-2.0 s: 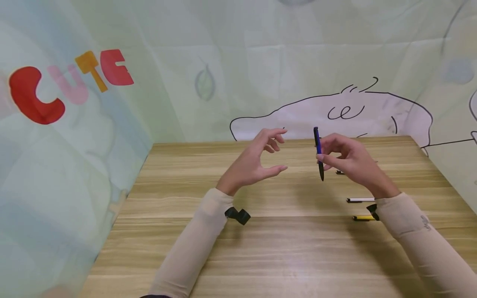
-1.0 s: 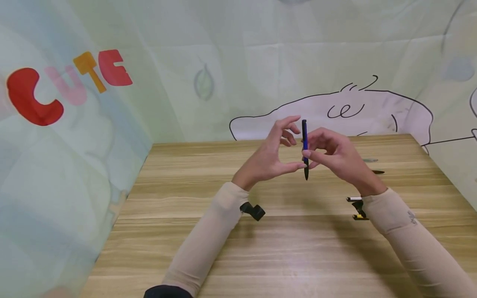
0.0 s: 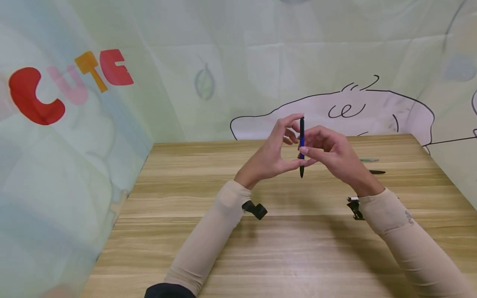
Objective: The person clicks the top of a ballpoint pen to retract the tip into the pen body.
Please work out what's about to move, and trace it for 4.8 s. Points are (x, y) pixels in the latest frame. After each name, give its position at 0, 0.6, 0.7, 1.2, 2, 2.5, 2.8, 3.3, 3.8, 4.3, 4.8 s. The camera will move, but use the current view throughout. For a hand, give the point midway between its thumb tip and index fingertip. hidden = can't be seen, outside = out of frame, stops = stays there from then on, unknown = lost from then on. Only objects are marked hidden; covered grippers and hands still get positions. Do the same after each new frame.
blue ballpoint pen: (302, 145) (303, 146) (302, 146) (308, 152) (333, 155) (344, 161) (353, 167) (362, 172) (366, 177) (367, 179) (367, 194)
left hand: (294, 140) (295, 141) (294, 141) (277, 145) (245, 155) (232, 159) (229, 162) (224, 166) stops
right hand: (292, 146) (293, 147) (292, 148) (297, 153) (322, 155) (333, 163) (341, 168) (348, 171) (352, 175) (351, 179) (349, 186)

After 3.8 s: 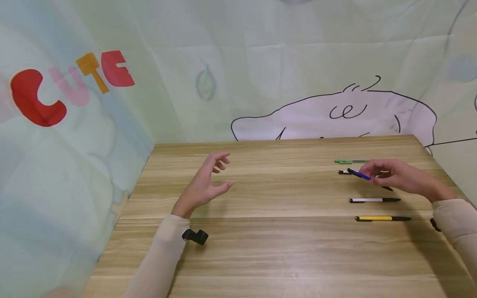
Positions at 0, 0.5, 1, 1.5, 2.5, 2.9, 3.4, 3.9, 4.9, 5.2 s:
blue ballpoint pen: (368, 178) (369, 180) (369, 195) (369, 195) (365, 196) (362, 195) (365, 190) stops
right hand: (354, 176) (353, 180) (350, 187) (352, 187) (353, 194) (354, 197) stops

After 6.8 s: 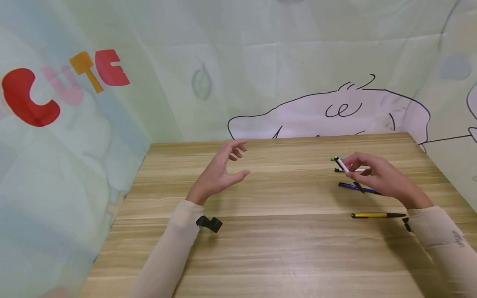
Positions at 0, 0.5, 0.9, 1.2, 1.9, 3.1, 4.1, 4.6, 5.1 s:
white and black ballpoint pen: (349, 173) (342, 166) (335, 162) (329, 158) (318, 152) (305, 151) (300, 151) stops
left hand: (240, 157) (247, 154) (254, 151) (259, 148) (268, 144) (286, 141) (292, 143) (293, 143) (289, 141)
right hand: (334, 171) (329, 163) (322, 158) (316, 154) (308, 147) (295, 144) (291, 143) stops

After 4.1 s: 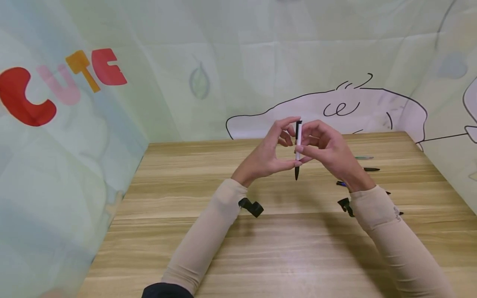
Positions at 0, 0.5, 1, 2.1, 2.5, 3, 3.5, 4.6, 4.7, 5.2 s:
white and black ballpoint pen: (298, 150) (298, 151) (299, 151) (322, 162) (334, 171) (344, 176) (355, 183) (367, 197) stops
left hand: (290, 142) (291, 142) (287, 140) (247, 149) (238, 153) (230, 157) (225, 159) stops
right hand: (289, 142) (288, 142) (288, 145) (308, 159) (320, 167) (329, 172) (339, 178) (350, 195) (349, 196) (349, 200)

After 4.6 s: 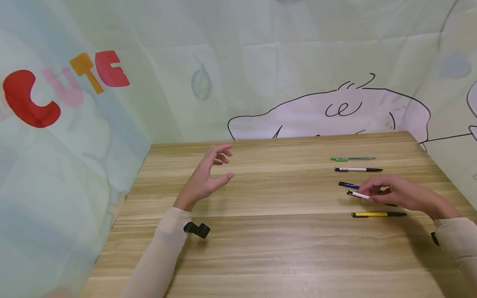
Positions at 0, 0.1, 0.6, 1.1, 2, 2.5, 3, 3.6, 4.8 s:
yellow ballpoint pen: (379, 214) (379, 214) (379, 214) (379, 214) (379, 214) (379, 214) (379, 214) (372, 214) (365, 194)
right hand: (353, 196) (352, 196) (351, 201) (351, 204) (353, 202) (354, 206) (355, 212) (354, 214) (347, 190)

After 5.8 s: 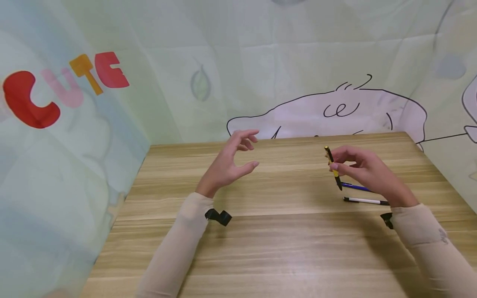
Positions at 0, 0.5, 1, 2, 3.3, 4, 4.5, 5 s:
yellow ballpoint pen: (334, 168) (325, 162) (315, 157) (301, 153) (296, 154) (305, 163) (325, 172) (337, 184)
left hand: (249, 148) (260, 146) (271, 144) (293, 142) (290, 144) (275, 148) (253, 151) (238, 153)
right hand: (319, 163) (311, 157) (303, 151) (290, 146) (287, 144) (294, 157) (312, 166) (324, 177)

